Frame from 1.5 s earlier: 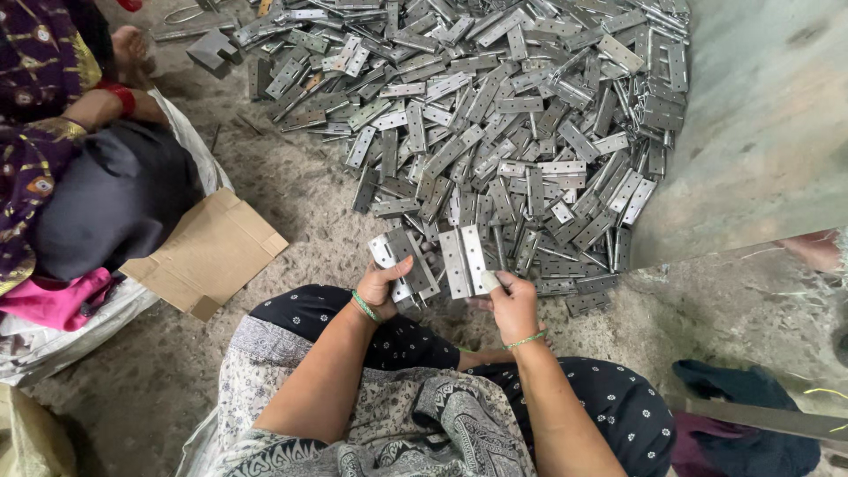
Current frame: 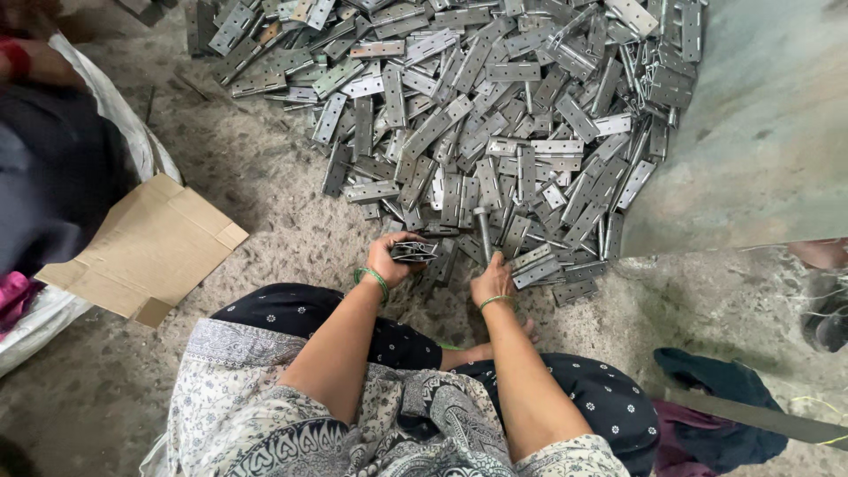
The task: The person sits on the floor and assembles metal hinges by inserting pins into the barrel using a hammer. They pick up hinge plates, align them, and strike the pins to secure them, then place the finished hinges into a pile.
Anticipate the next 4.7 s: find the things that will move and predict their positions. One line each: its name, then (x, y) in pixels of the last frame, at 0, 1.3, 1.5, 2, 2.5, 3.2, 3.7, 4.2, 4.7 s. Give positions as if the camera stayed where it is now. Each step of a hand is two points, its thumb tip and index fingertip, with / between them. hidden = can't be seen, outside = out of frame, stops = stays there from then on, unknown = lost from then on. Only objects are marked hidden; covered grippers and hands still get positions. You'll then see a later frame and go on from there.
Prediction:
steel bolt-shaped hammer: (485, 236) (416, 243) (447, 235) (404, 255) (403, 261) (462, 268) (476, 264) (490, 259) (505, 255)
stack of steel hinges: (413, 250) (394, 256) (398, 256) (394, 257) (394, 261) (396, 262) (8, 329) hidden hidden
left hand: (423, 264)/(422, 242) (408, 268)/(405, 250) (407, 270)/(405, 250) (409, 269)/(403, 248) (409, 269)/(401, 248) (413, 277)/(384, 273) outside outside (386, 213)/(382, 207)
right hand: (481, 278)/(496, 261) (427, 289)/(424, 286) (433, 291)/(428, 284) (413, 296)/(416, 277) (417, 289)/(424, 277) (469, 261)/(481, 253) unknown

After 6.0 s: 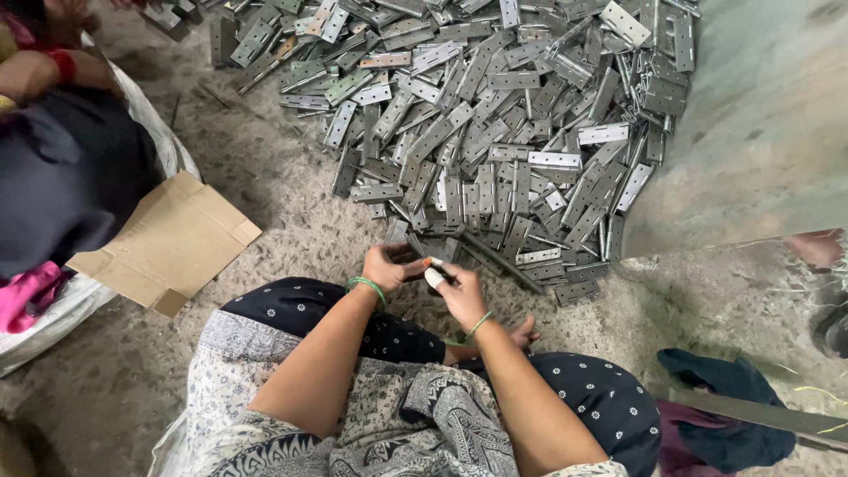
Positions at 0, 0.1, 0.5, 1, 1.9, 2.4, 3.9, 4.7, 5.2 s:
steel bolt-shaped hammer: (502, 262) (502, 262) (502, 262) (488, 254) (486, 234) (441, 249) (439, 230) (379, 239) (393, 217)
steel butt hinge: (419, 254) (419, 253) (418, 254) (411, 252) (409, 253) (412, 253) (371, 244) (373, 248) (384, 248)
left hand: (426, 263)/(414, 255) (426, 262)/(413, 252) (424, 261)/(407, 246) (406, 275)/(409, 252) (394, 273)/(399, 268) (392, 274)/(397, 268) (371, 259)/(357, 253) (379, 262)/(365, 254) (374, 264)/(370, 256)
right hand: (433, 280)/(431, 264) (439, 276)/(430, 265) (434, 275)/(428, 268) (490, 276)/(504, 253) (463, 280)/(466, 261) (449, 287)/(451, 269) (443, 268)/(448, 254) (401, 262)/(395, 251) (416, 260)/(411, 241)

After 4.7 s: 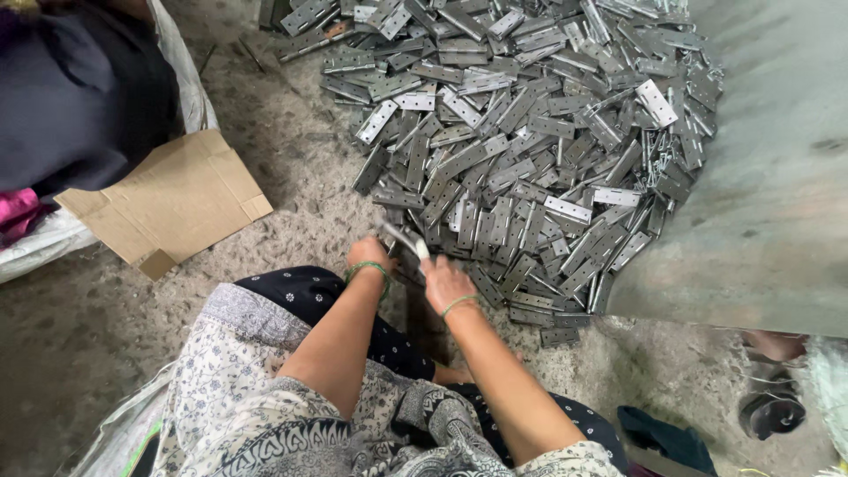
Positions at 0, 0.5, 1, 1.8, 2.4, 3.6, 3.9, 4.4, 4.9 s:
steel bolt-shaped hammer: (407, 241) (430, 225) (469, 251) (426, 215) (441, 237) (453, 274) (463, 252) (459, 264) (494, 248)
steel butt hinge: (391, 248) (400, 250) (397, 250) (403, 248) (414, 249) (423, 263) (421, 257) stops
left hand: (394, 263)/(382, 252) (388, 264)/(384, 255) (385, 260)/(375, 251) (405, 271)/(390, 257) (411, 276)/(400, 262) (398, 269)/(407, 260) (398, 261)/(402, 260) (403, 267)/(401, 265) (406, 267)/(400, 266)
right hand: (429, 270)/(424, 257) (449, 271)/(448, 252) (471, 292)/(480, 275) (452, 273)/(446, 257) (456, 275)/(463, 256) (438, 302)/(439, 295) (459, 291)/(450, 295) (454, 302)/(458, 284) (469, 288)/(461, 281)

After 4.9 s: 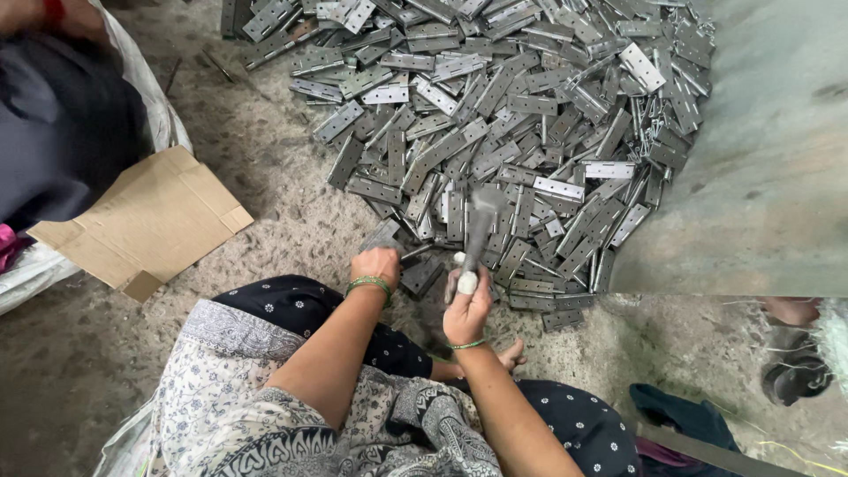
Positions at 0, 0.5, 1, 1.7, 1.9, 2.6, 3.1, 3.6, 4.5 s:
steel bolt-shaped hammer: (477, 241) (453, 242) (478, 255) (492, 273) (492, 273) (492, 273) (477, 260) (473, 253) (429, 274)
steel butt hinge: (412, 254) (410, 250) (434, 265) (430, 273) (431, 269) (427, 272) (400, 248) (413, 273) (413, 274)
left hand: (395, 267)/(389, 267) (386, 262)/(390, 258) (423, 270)/(433, 258) (437, 284)/(444, 275) (438, 280)/(444, 278) (437, 290)/(435, 286) (401, 265)/(392, 255) (403, 295)/(399, 278) (408, 280)/(407, 274)
right hand: (457, 284)/(449, 278) (457, 280)/(453, 283) (480, 281)/(494, 270) (449, 298)/(451, 278) (453, 301)/(455, 283) (456, 306)/(457, 285) (467, 284)/(475, 276) (471, 300)/(485, 279) (430, 308)/(439, 303)

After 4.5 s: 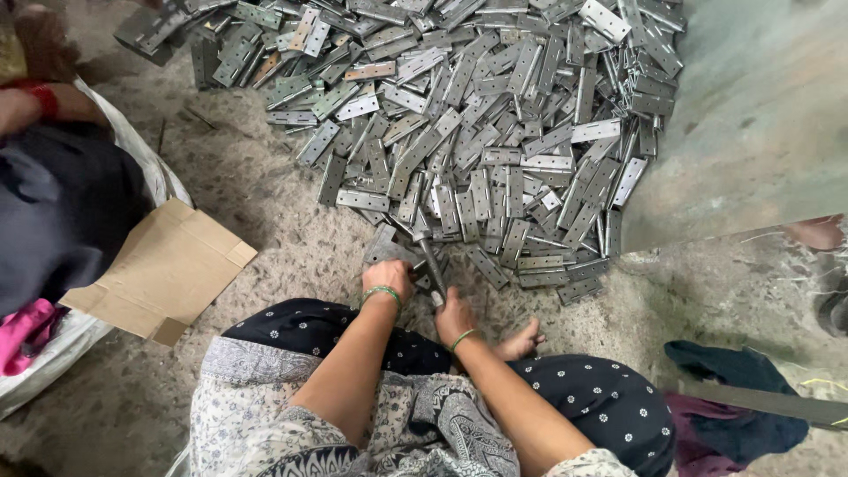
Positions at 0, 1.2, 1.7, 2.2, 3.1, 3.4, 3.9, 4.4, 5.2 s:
steel bolt-shaped hammer: (432, 268) (469, 243) hidden hidden (471, 262) stops
steel butt hinge: (416, 270) (410, 250) (133, 289) hidden hidden hidden hidden hidden hidden
steel butt hinge: hidden hidden hidden hidden (510, 235) (510, 235) (510, 235) (487, 233) (416, 284)
left hand: (411, 277)/(410, 272) (408, 254)/(409, 249) (147, 284)/(154, 277) outside (381, 254)/(372, 236) (397, 257)/(394, 242) (399, 265)/(398, 253) (396, 261)/(395, 246) (403, 265)/(399, 255)
right hand: (440, 301)/(448, 294) (477, 282)/(485, 262) unknown

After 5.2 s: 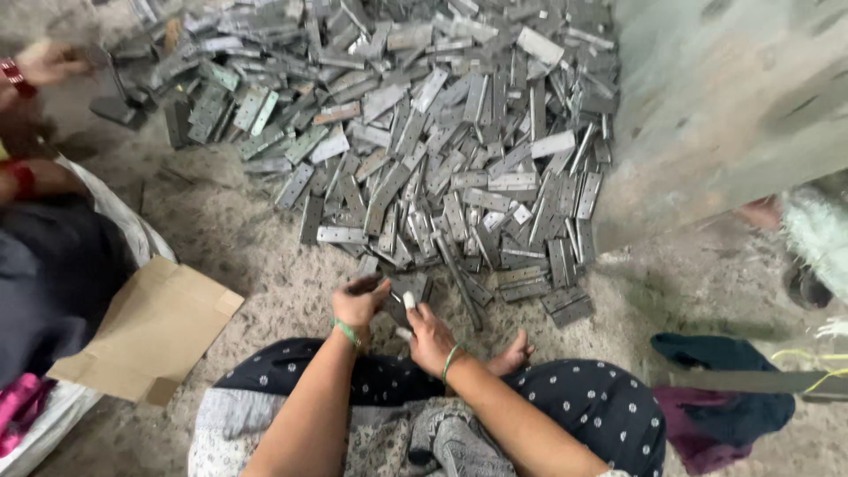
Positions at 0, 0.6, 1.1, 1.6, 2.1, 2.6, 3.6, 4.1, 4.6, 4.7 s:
steel butt hinge: (400, 302) (406, 275) (412, 304) (396, 282) (403, 283) (381, 277) (361, 274) (382, 286) (369, 278) (367, 273)
steel butt hinge: (522, 284) (522, 284) (522, 284) (522, 284) (522, 284) (521, 270) (446, 265) (393, 273) (386, 260) (384, 255)
left hand: (386, 285)/(381, 277) (347, 277)/(348, 270) (359, 276)/(358, 271) (396, 289)/(393, 291) (391, 283)/(397, 283) (387, 281)/(382, 275) (381, 284)/(369, 269) (386, 285)/(382, 266) (368, 274)/(378, 258) (363, 271)/(373, 255)
right hand: (412, 335)/(409, 311) (415, 287)/(420, 280) (417, 303)/(421, 300) (417, 306)/(416, 302) (430, 300)/(416, 299) (501, 275)/(518, 270) (457, 272)/(461, 256) (503, 236)/(509, 227) (543, 270)/(586, 270) (542, 273)/(586, 269)

